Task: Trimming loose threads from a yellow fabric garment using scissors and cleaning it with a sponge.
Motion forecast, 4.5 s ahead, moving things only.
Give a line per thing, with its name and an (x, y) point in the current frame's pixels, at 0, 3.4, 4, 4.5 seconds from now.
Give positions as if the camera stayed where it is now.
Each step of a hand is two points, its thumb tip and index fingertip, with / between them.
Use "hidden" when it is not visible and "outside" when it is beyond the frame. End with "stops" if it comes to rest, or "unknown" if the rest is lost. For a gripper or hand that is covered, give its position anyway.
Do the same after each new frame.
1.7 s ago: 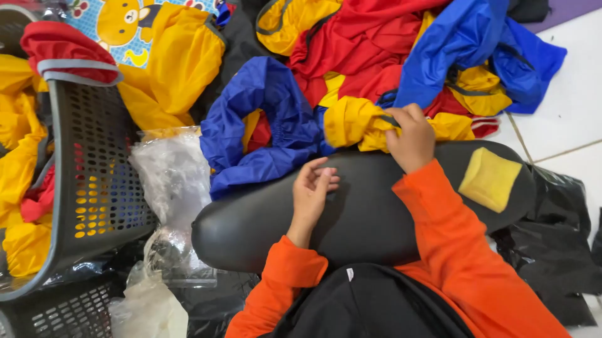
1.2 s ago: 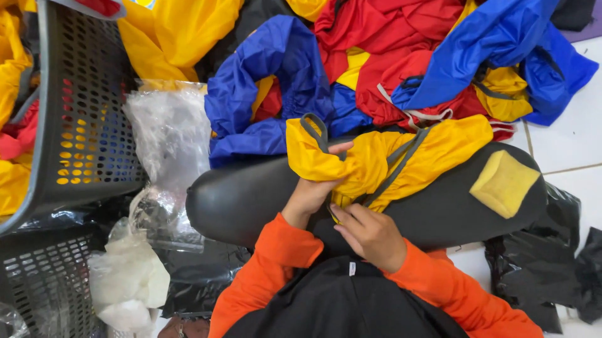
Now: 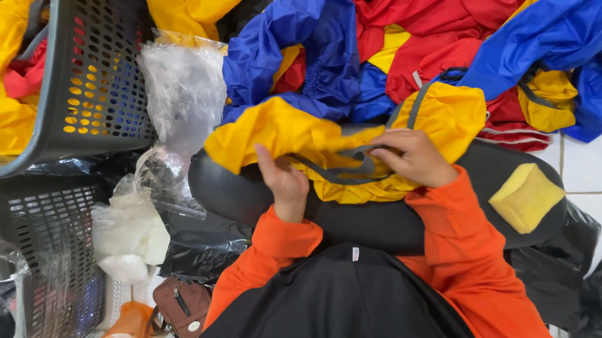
yellow fabric cover with gray elastic trim: (348, 146) (372, 189) (352, 171) (358, 157)
black-handled scissors: hidden outside (422, 118) (418, 143)
left hand: (254, 146)/(261, 118) (386, 160)/(401, 124) (368, 140)/(366, 102) (366, 134)/(364, 115)
right hand: (373, 151)/(365, 147) (581, 283)/(589, 247) (445, 134)/(404, 106) (441, 152)/(408, 149)

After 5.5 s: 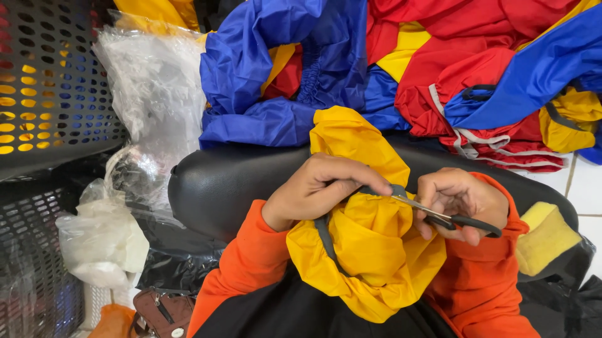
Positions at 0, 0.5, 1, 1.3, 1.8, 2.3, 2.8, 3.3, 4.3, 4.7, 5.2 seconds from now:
yellow fabric cover with gray elastic trim: (365, 225) (364, 224) (356, 225) (356, 226) (359, 215) (360, 220) (393, 129) (382, 131) stops
black-handled scissors: (440, 216) (443, 215) (419, 212) (415, 212) (435, 200) (506, 187) (415, 220) (393, 196) (394, 195) (394, 191) (394, 188)
left hand: (362, 177)/(386, 189) (372, 207)/(389, 184) (361, 203)/(397, 181) (364, 205)/(397, 184) (358, 152)/(355, 122) (345, 197)/(361, 169) (368, 182)/(359, 174) (365, 170)/(361, 147) (369, 173)/(363, 150) (368, 169)/(361, 146) (371, 169)/(366, 147)
right hand: (472, 240)/(424, 219) (479, 232)/(434, 222) (454, 219)/(410, 219) (449, 224)/(405, 220) (413, 233)/(430, 193) (481, 165)/(491, 167) (383, 221)/(429, 205) (378, 193)/(407, 194) (378, 193)/(405, 191) (379, 192)/(405, 189) (384, 190)/(406, 186)

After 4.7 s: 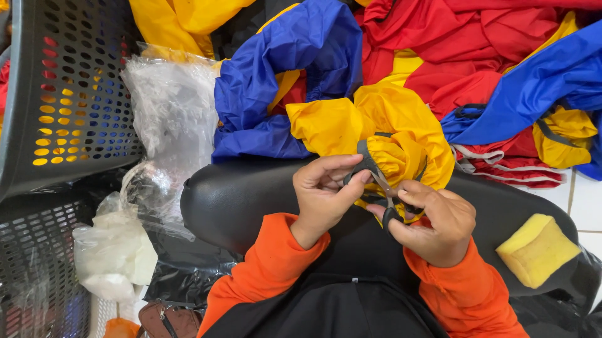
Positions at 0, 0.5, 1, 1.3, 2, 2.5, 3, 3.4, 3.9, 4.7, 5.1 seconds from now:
black-handled scissors: (390, 196) (391, 194) (391, 193) (392, 193) (392, 195) (396, 194) (392, 203) (398, 199) (399, 197) (404, 194) (403, 187)
left hand: (366, 176)/(359, 155) (369, 176)/(364, 155) (372, 176)/(360, 148) (374, 178)/(364, 152) (374, 179)/(365, 156) (376, 178)/(366, 157) (368, 173)/(361, 153) (369, 174)/(363, 158) (375, 175)/(369, 160) stops
right hand: (377, 197)/(400, 194) (382, 196)/(401, 191) (377, 194)/(400, 190) (379, 193)/(402, 191) (378, 198)/(403, 191) (387, 195)/(406, 191) (375, 226)/(402, 204) (387, 200)/(411, 197) (392, 197)/(413, 197) (396, 192)/(415, 190) (377, 198)/(423, 149)

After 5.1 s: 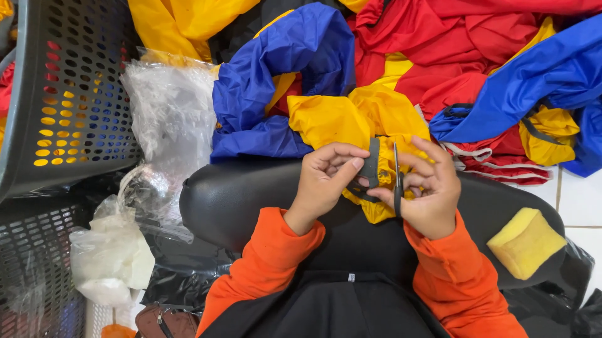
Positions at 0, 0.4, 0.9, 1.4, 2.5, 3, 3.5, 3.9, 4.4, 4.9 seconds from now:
black-handled scissors: (398, 180) (414, 175) (424, 176) (385, 196) (377, 197) (378, 195) (378, 190) stops
left hand: (361, 161)/(366, 154) (369, 170)/(367, 150) (374, 179)/(378, 157) (358, 166)/(349, 150) (362, 174)/(351, 163) (365, 171)/(356, 159) (362, 169)/(352, 157) (366, 170)/(355, 157) (366, 170)/(357, 157) (372, 176)/(364, 160)
right hand: (373, 192)/(415, 143) (393, 184)/(413, 153) (399, 166)/(431, 158) (363, 196)/(396, 188) (359, 191)/(384, 191) (359, 192)/(382, 189) (358, 192)/(380, 190) (358, 193)/(382, 189) stops

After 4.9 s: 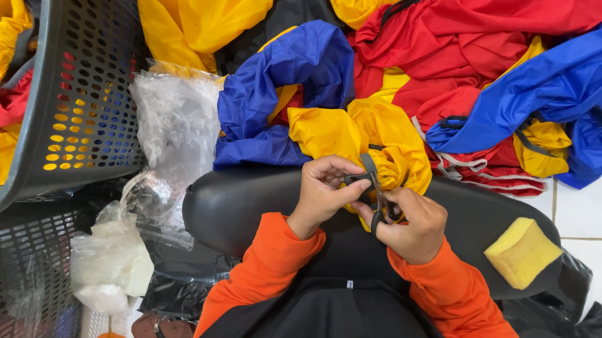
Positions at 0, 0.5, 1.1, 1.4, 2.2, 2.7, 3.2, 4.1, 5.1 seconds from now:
yellow fabric cover with gray elastic trim: (367, 146) (369, 145) (371, 146) (371, 146) (367, 150) (369, 165) (367, 178) (414, 177) (376, 163)
black-handled scissors: (380, 197) (384, 196) (387, 198) (391, 198) (400, 195) (418, 199) (394, 212) (472, 203) (462, 167)
left hand: (370, 183)/(362, 168) (369, 182)/(362, 166) (370, 182)/(365, 168) (369, 181)/(364, 166) (377, 191)/(377, 150) (365, 212)/(390, 180) (340, 212)/(369, 199) (358, 177)/(332, 163) (355, 195)/(359, 195)
right hand: (360, 203)/(383, 199) (367, 204)/(389, 200) (369, 207)/(392, 200) (377, 203)/(397, 198) (377, 196)/(399, 150) (398, 221)/(411, 143) (382, 222)/(379, 160) (465, 178)/(485, 178) (458, 154)/(473, 142)

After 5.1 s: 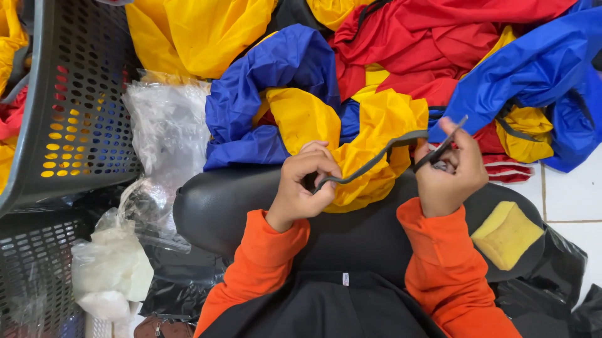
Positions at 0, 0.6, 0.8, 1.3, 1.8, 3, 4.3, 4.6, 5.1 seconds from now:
yellow fabric cover with gray elastic trim: (356, 150) (349, 169) (351, 169) (348, 158) (357, 154) (351, 166) (347, 145) (356, 134) (367, 131)
black-handled scissors: (438, 150) (424, 169) (437, 169) (416, 181) (382, 202) (431, 175) (407, 148) (424, 163) (417, 150)
left hand: (336, 182)/(339, 181) (289, 152)/(295, 153) (289, 154)/(293, 157) (381, 191)/(383, 154) (328, 154)/(331, 162) (326, 167)/(341, 163) (300, 149)/(325, 141) (291, 137)/(267, 112) (368, 181)/(361, 175)
right hand: (434, 138)/(446, 124) (407, 183)/(404, 175) (429, 182)/(415, 172) (392, 192)/(391, 171) (356, 201)/(364, 188) (407, 186)/(408, 169) (385, 153)/(409, 131) (395, 170)/(403, 158) (418, 137)/(420, 142)

